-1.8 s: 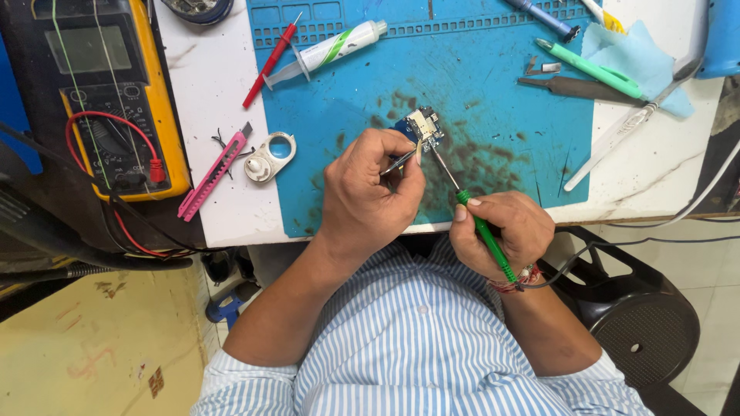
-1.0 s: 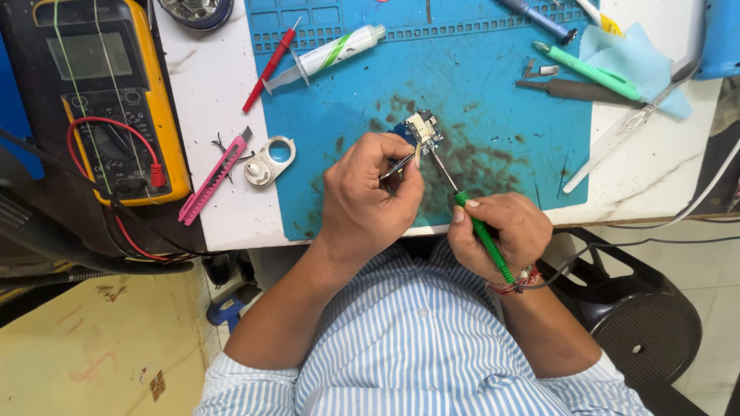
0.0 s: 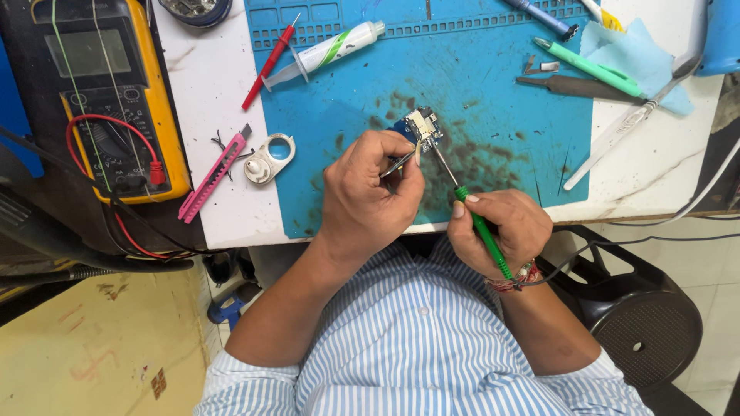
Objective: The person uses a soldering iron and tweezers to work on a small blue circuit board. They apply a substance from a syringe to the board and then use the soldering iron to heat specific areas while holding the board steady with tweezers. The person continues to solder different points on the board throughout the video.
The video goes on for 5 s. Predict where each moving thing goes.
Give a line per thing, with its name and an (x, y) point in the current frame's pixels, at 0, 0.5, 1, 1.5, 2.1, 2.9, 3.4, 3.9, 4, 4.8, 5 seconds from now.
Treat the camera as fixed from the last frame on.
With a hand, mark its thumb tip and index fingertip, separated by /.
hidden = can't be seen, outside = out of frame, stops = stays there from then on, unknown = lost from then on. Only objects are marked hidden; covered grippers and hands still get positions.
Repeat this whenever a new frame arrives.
green soldering iron: (473, 211) (473, 212) (475, 213) (477, 215) (476, 177) (493, 193) (476, 214) (472, 213) stops
metal tweezers: (399, 163) (398, 163) (397, 163) (397, 163) (374, 177) (372, 167) stops
small blue circuit board: (412, 128) (412, 128) (412, 128) (412, 128) (405, 139) (394, 130) stops
left hand: (415, 159)/(402, 148) (416, 160)/(400, 149) (414, 160)/(402, 149) (415, 158)/(402, 149) (395, 172)/(375, 163) (392, 163)/(387, 152) stops
right hand: (462, 201)/(472, 200) (461, 202)/(471, 201) (465, 201)/(475, 201) (466, 204)/(477, 206) (449, 172)/(477, 120) (486, 200)/(492, 169) (462, 208)/(474, 201) stops

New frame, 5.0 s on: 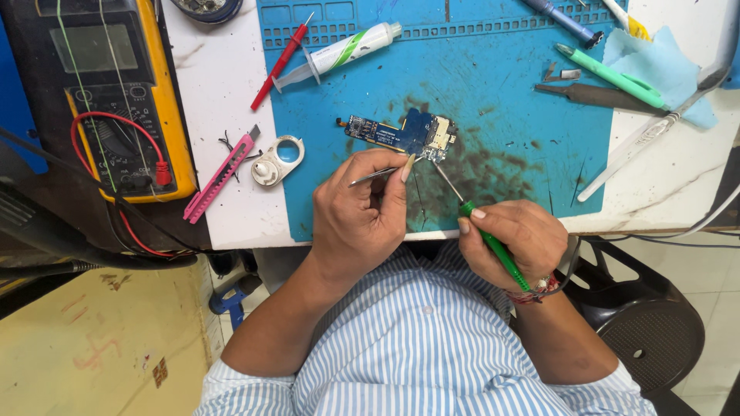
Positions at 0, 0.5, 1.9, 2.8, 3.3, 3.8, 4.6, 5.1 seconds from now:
green soldering iron: (479, 225) (478, 225) (478, 227) (479, 232) (502, 217) (491, 218) (489, 215) (496, 199)
metal tweezers: (382, 172) (381, 172) (381, 172) (381, 172) (387, 174) (408, 201) (325, 195) (375, 159)
left hand: (402, 169)/(398, 159) (401, 169)/(399, 159) (400, 169)/(397, 159) (399, 168)/(396, 158) (396, 175)/(377, 165) (414, 192)/(393, 200) (350, 180)/(338, 147) (407, 153)/(400, 138)
right hand: (464, 216)/(478, 213) (464, 217)/(476, 215) (468, 216)/(477, 216) (469, 220)/(478, 220) (481, 217)/(488, 207) (484, 222)/(498, 202) (482, 217)/(497, 203) (488, 201)/(498, 187)

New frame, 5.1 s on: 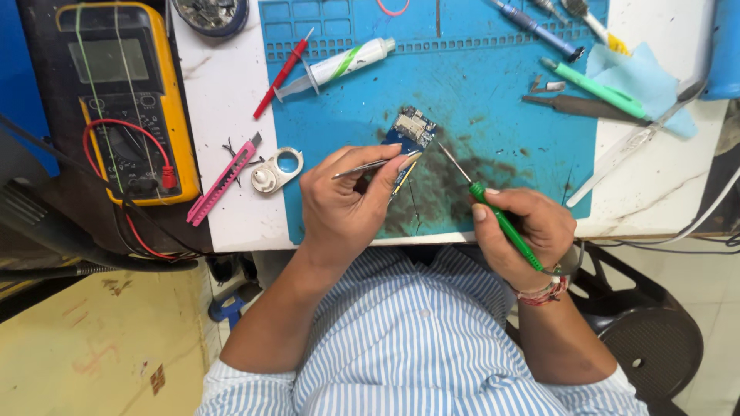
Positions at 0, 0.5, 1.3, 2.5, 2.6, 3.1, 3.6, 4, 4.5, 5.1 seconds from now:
right hand: (481, 206)/(490, 193) (474, 202)/(482, 191) (475, 204)/(482, 194) (471, 204)/(478, 192) (472, 202)/(480, 191) (469, 205)/(477, 193) stops

